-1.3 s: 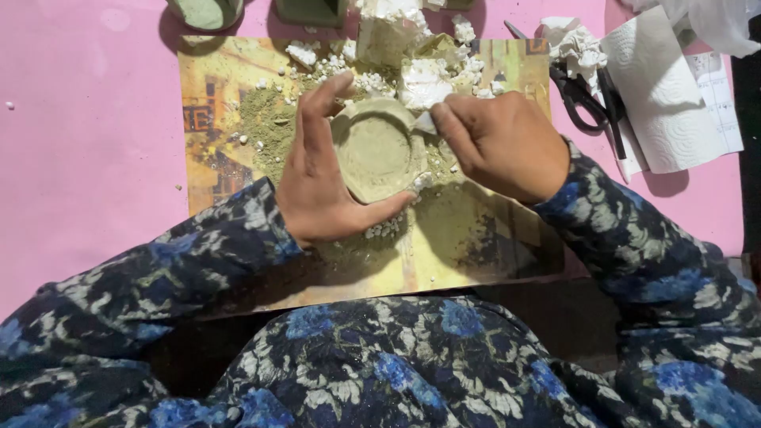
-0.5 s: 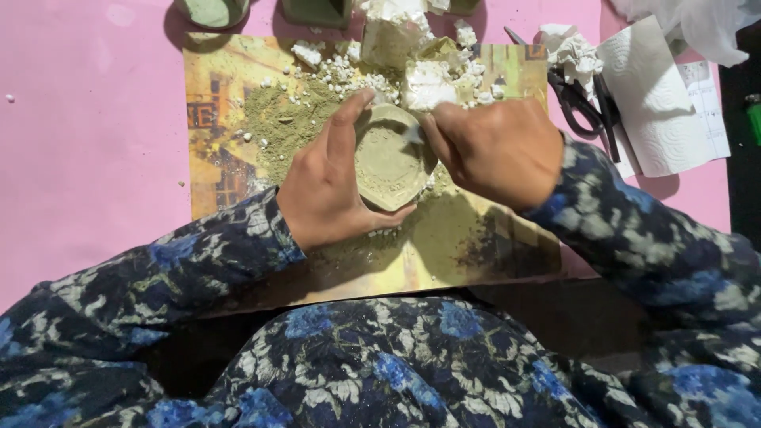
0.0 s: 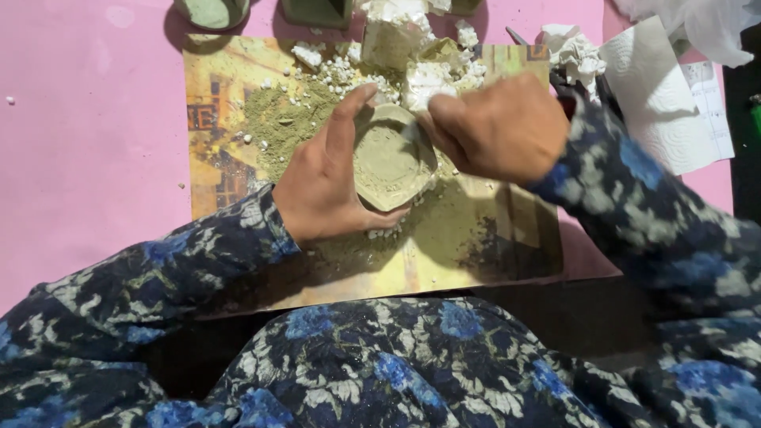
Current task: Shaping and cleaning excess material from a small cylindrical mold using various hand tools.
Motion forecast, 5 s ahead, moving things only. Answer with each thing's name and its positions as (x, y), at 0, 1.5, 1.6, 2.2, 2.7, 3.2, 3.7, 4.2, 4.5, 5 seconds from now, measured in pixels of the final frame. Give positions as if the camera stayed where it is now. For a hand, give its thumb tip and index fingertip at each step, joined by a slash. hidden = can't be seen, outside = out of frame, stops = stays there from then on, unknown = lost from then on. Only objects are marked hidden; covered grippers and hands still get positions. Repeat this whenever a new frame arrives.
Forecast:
small metal scraping blade: (421, 115) (394, 115) (413, 124) (425, 127) (416, 117) (433, 157) (432, 160) (425, 144) (433, 165) (425, 167)
left hand: (409, 218)/(366, 84) (404, 222)/(377, 81) (405, 223)/(375, 81) (408, 220)/(378, 82) (412, 222)/(381, 81) (416, 216)/(373, 79) (422, 213)/(377, 85) (418, 224)/(373, 86) stops
right hand: (422, 128)/(465, 132) (415, 99)/(444, 93) (441, 111)/(480, 122) (450, 122)/(470, 116) (424, 118)/(465, 114) (440, 155)/(478, 158) (438, 158)/(475, 163) (433, 144)/(461, 155) (440, 161)/(473, 170) (434, 165)/(469, 172)

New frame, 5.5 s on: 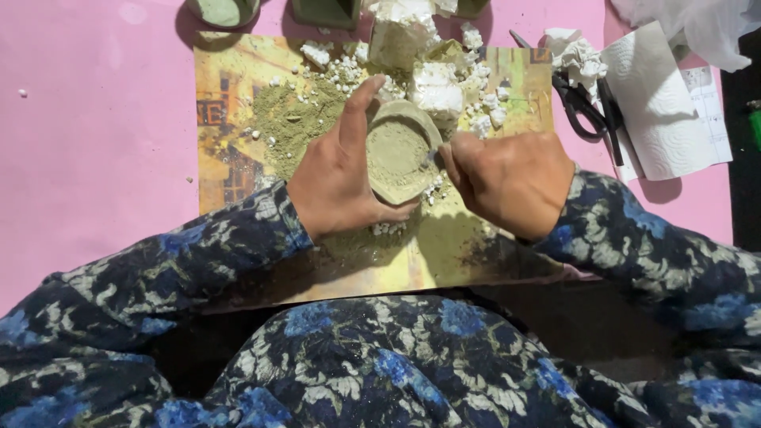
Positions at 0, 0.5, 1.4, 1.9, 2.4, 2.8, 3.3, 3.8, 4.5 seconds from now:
small gray-green cement pot: (401, 152) (401, 148) (414, 156) stops
small metal scraping blade: (432, 157) (439, 141) (438, 144) (445, 148) (443, 145) (448, 145) (449, 148) (441, 175) (441, 171)
left hand: (418, 211)/(376, 75) (426, 214)/(364, 77) (438, 213)/(408, 83) (442, 216)/(409, 78) stops
right hand: (442, 154)/(476, 169) (452, 135)/(477, 156) (448, 139)/(479, 157) (457, 141)/(485, 161) (455, 143)/(486, 158) (460, 139)/(490, 159) (461, 149)/(487, 163) (450, 170)/(479, 181) (454, 166)/(482, 184)

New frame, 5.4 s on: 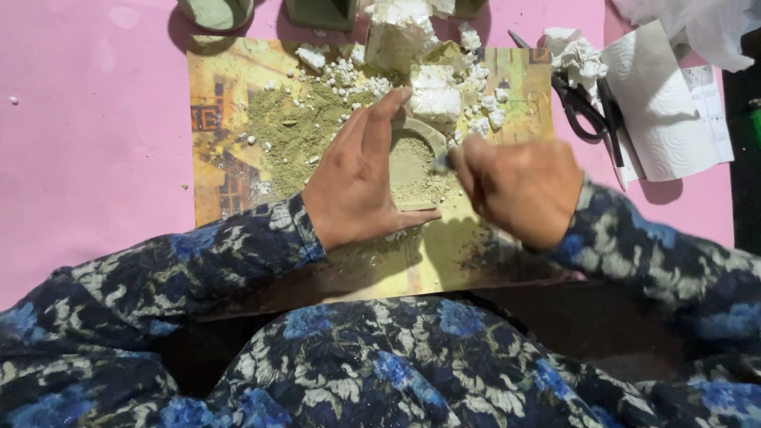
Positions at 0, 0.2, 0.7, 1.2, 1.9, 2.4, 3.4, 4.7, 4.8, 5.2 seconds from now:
small metal scraping blade: (441, 163) (440, 125) (444, 143) (450, 155) (443, 157) (442, 146) (421, 134) (426, 132) (418, 123) (436, 138)
left hand: (441, 227)/(401, 86) (441, 223)/(405, 87) (441, 221)/(405, 85) (443, 226)/(399, 84) (443, 226)/(401, 84) (442, 218)/(401, 84) (409, 215)/(402, 96) (410, 214)/(405, 95) (411, 213)/(407, 95) (409, 219)/(405, 97)
right hand: (456, 160)/(481, 173) (455, 118)/(486, 134) (457, 137)/(490, 152) (458, 153)/(489, 162) (452, 151)/(487, 168) (455, 148)/(474, 161) (434, 129)/(470, 135) (434, 126)/(469, 137) (428, 119)/(463, 126) (446, 134)/(478, 149)

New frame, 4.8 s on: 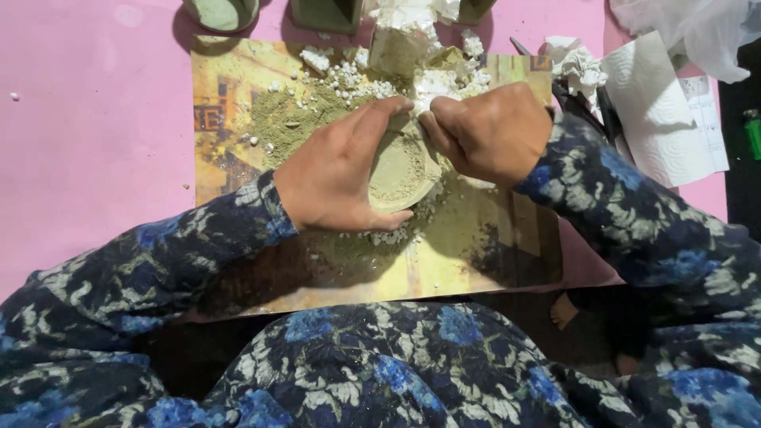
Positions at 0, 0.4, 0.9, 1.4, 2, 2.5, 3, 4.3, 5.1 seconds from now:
small metal scraping blade: (415, 126) (432, 141) (433, 169) (433, 165) (427, 164) (421, 170) (431, 152) (426, 142) (437, 146)
left hand: (407, 216)/(404, 99) (405, 222)/(402, 101) (412, 216)/(399, 98) (416, 213)/(388, 96) (425, 204)/(387, 97) (427, 202)/(383, 93) (403, 231)/(405, 105) (414, 216)/(393, 90) (415, 211)/(377, 81)
right hand: (424, 123)/(460, 130) (442, 137)/(474, 153) (446, 162)/(464, 173) (442, 160)/(466, 179) (436, 157)/(460, 176) (433, 165)/(453, 180) (441, 148)/(465, 165) (438, 136)/(462, 157) (444, 143)/(467, 165)

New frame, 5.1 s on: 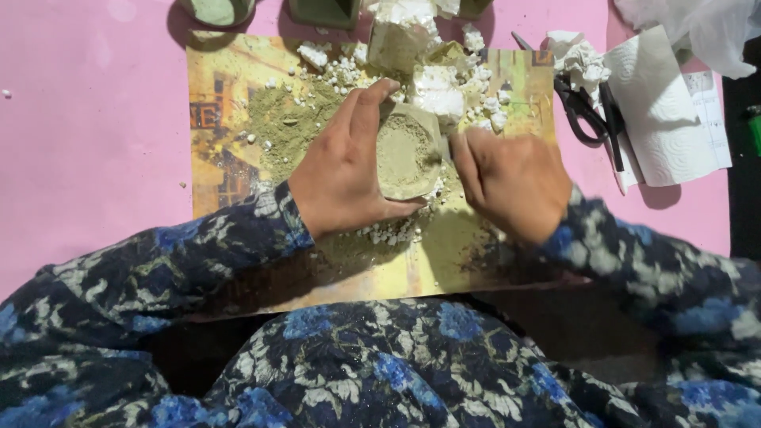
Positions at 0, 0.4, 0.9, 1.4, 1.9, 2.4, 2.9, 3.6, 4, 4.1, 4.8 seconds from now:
small gray-green cement pot: (405, 151) (403, 153) (400, 148) (397, 164) (401, 165) (401, 166) (407, 167) (406, 169) (407, 166) (406, 166) (403, 156)
small metal scraping blade: (444, 145) (432, 164) (425, 174) (438, 129) (438, 175) (438, 151) (429, 144) (438, 165) (432, 155) stops
left hand: (420, 210)/(385, 79) (423, 212)/(388, 79) (430, 200)/(376, 71) (373, 235)/(417, 84) (404, 229)/(419, 90) (406, 230)/(416, 91) (408, 230)/(422, 93) (410, 236)/(417, 92) (416, 229)/(412, 89) (415, 231)/(409, 90) (422, 213)/(402, 81)
right hand: (451, 143)/(473, 165) (441, 159)/(460, 174) (439, 169)/(459, 183) (451, 122)/(475, 144) (449, 170)/(476, 184) (448, 146)/(466, 162) (440, 138)/(465, 155) (449, 160)/(463, 172) (444, 148)/(470, 167) stops

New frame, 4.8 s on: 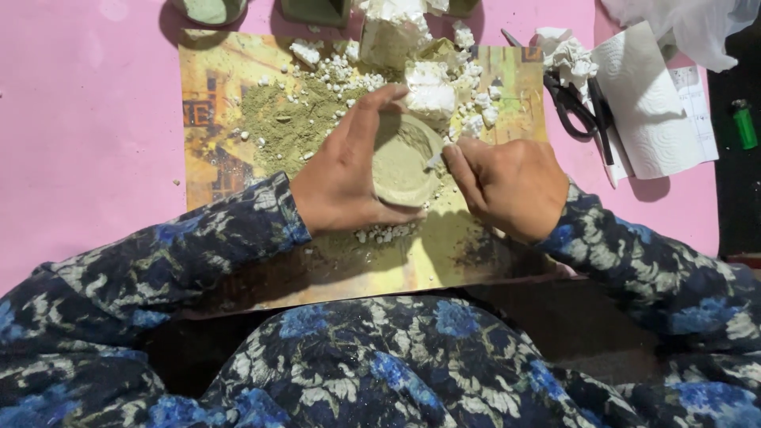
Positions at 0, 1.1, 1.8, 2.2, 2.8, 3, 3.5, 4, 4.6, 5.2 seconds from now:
small gray-green cement pot: (404, 160) (397, 148) (400, 149) (396, 145) (388, 145) (389, 143) (394, 151) stops
small metal scraping blade: (434, 160) (426, 119) (426, 147) (424, 134) (439, 135) (439, 132) (438, 129) (430, 132) (433, 138) (427, 158)
left hand: (423, 218)/(403, 86) (417, 202)/(391, 71) (417, 207)/(393, 71) (420, 203)/(382, 68) (388, 212)/(390, 64) (366, 214)/(410, 66) (389, 230)/(406, 71) (409, 215)/(399, 78) (418, 212)/(393, 80) (423, 213)/(390, 79)
right hand: (446, 156)/(469, 172) (438, 113)/(465, 136) (439, 141)/(462, 158) (437, 128)/(459, 153) (450, 129)/(475, 153) (451, 125)/(476, 151) (451, 121)/(469, 145) (440, 130)/(468, 147) (441, 134)/(470, 154) (438, 155)/(465, 170)

